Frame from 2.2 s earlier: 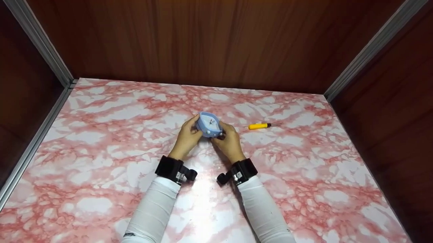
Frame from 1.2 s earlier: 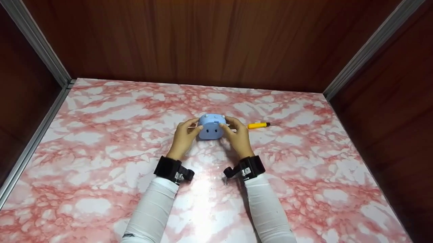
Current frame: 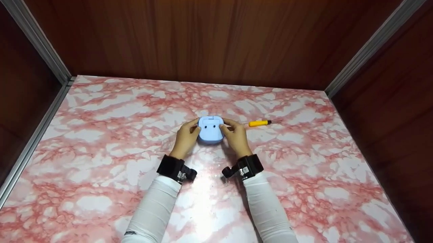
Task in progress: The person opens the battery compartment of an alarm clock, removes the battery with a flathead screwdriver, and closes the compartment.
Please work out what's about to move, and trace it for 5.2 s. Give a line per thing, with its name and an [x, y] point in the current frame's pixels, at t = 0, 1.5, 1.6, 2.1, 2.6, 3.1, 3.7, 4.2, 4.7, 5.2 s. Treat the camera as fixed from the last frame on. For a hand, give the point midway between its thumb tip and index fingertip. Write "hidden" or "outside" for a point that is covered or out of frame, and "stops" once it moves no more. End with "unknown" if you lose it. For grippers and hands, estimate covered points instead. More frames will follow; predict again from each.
right hand: [224, 120] [223, 117] [223, 117] [215, 117] [213, 117] [213, 118] [215, 114] stops

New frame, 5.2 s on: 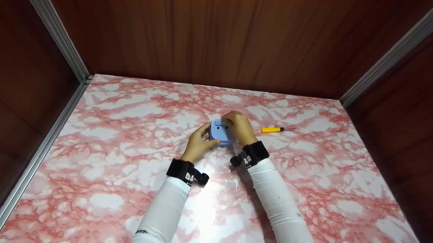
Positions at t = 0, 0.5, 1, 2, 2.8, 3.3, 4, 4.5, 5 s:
light blue battery cover: [221, 122] [223, 120] [240, 116] [260, 113] [262, 115] stops
right hand: [227, 118] [231, 114] [245, 111] [267, 107] [268, 109] [267, 109] [269, 112] stops

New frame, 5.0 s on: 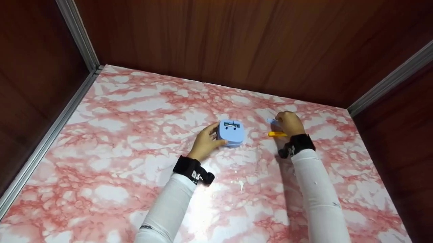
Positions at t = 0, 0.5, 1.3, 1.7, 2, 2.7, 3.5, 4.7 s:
yellow flathead screwdriver: [280, 134] [280, 134] [274, 134] [277, 131] [280, 128] [280, 125] [264, 123] [246, 120]
right hand: [280, 118] [275, 129] [272, 134] [276, 129] [282, 125] [289, 117] [288, 110] [262, 105]

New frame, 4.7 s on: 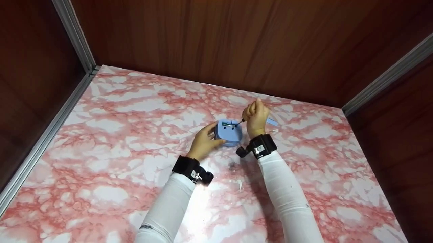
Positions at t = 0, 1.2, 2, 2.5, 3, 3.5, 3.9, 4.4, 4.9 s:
yellow flathead screwdriver: [245, 119] [245, 116] [246, 115] [250, 116] [253, 118] [248, 119] [244, 123] [250, 121] [255, 121]
right hand: [260, 105] [260, 96] [262, 97] [267, 98] [273, 105] [267, 104] [265, 113] [271, 110] [277, 109]

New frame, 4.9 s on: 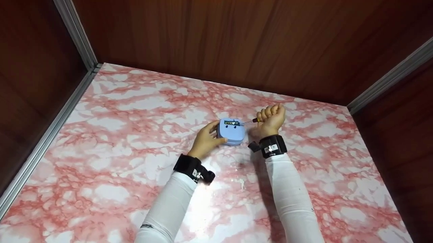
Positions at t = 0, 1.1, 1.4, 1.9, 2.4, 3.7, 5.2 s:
yellow flathead screwdriver: [258, 119] [273, 117] [278, 116] [268, 119] [266, 122] [266, 125] [263, 125]
right hand: [280, 108] [283, 110] [277, 113] [265, 118] [265, 119] [261, 123] [259, 122]

